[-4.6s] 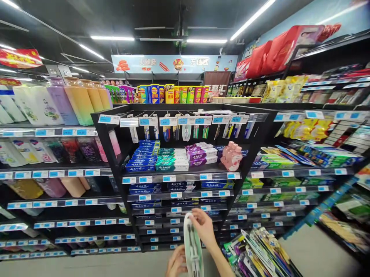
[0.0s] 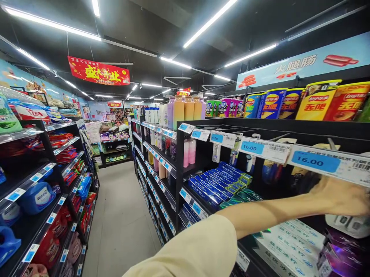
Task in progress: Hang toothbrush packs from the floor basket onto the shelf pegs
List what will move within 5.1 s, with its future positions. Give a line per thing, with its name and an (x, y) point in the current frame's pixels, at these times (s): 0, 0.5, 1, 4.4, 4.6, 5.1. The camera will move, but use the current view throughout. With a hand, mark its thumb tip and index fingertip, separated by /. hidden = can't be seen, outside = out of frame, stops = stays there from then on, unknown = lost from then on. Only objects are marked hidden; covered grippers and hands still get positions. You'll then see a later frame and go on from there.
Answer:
right hand: (194, 250)/(191, 237) outside/(186, 276) (187, 261)/outside unknown

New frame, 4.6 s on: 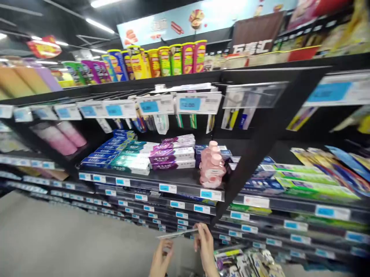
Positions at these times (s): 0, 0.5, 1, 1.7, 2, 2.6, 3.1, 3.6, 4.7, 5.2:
oval white and mint twin toothbrush pack: (178, 233) (185, 235) (187, 246) (191, 255) (194, 264) (183, 274) (168, 228) (159, 171) (153, 149) (156, 147)
left hand: (172, 248)/(172, 245) (167, 245)/(169, 241) (168, 252)/(169, 251) (171, 258)/(172, 260) (182, 268)/(186, 272) (184, 252)/(183, 243) (159, 204)/(157, 198) (142, 184)/(138, 165) (140, 198)/(140, 190) (142, 197)/(141, 190)
right hand: (199, 225)/(195, 230) (204, 226)/(204, 236) (207, 236)/(208, 244) (210, 250)/(209, 250) (207, 245)/(207, 249) (185, 254)/(184, 257) (177, 257)/(175, 254) (169, 207)/(165, 202) (160, 174)/(157, 177) (159, 170)/(156, 174)

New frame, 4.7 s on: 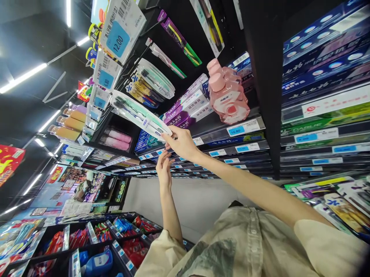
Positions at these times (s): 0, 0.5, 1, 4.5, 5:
left hand: (168, 158)/(167, 153) (169, 157)/(168, 153) (157, 124)/(139, 119) unknown
right hand: (158, 133)/(163, 137) (159, 131)/(161, 135) (161, 137)/(158, 135) outside outside

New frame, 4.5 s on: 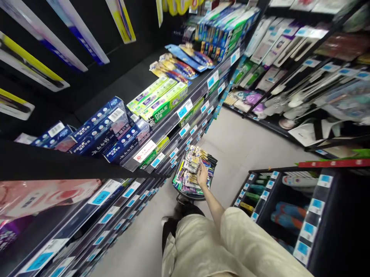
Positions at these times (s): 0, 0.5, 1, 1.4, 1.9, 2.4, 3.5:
white and yellow rectangular toothbrush pack: (199, 166) (204, 164) (194, 164) (177, 195) (164, 218) (161, 230) (145, 234)
right hand: (200, 169)/(200, 163) (210, 163)/(219, 157) (201, 163)/(211, 154) (177, 184)/(185, 173) (162, 204)/(169, 193) (154, 222)/(161, 207) (147, 246)/(147, 233)

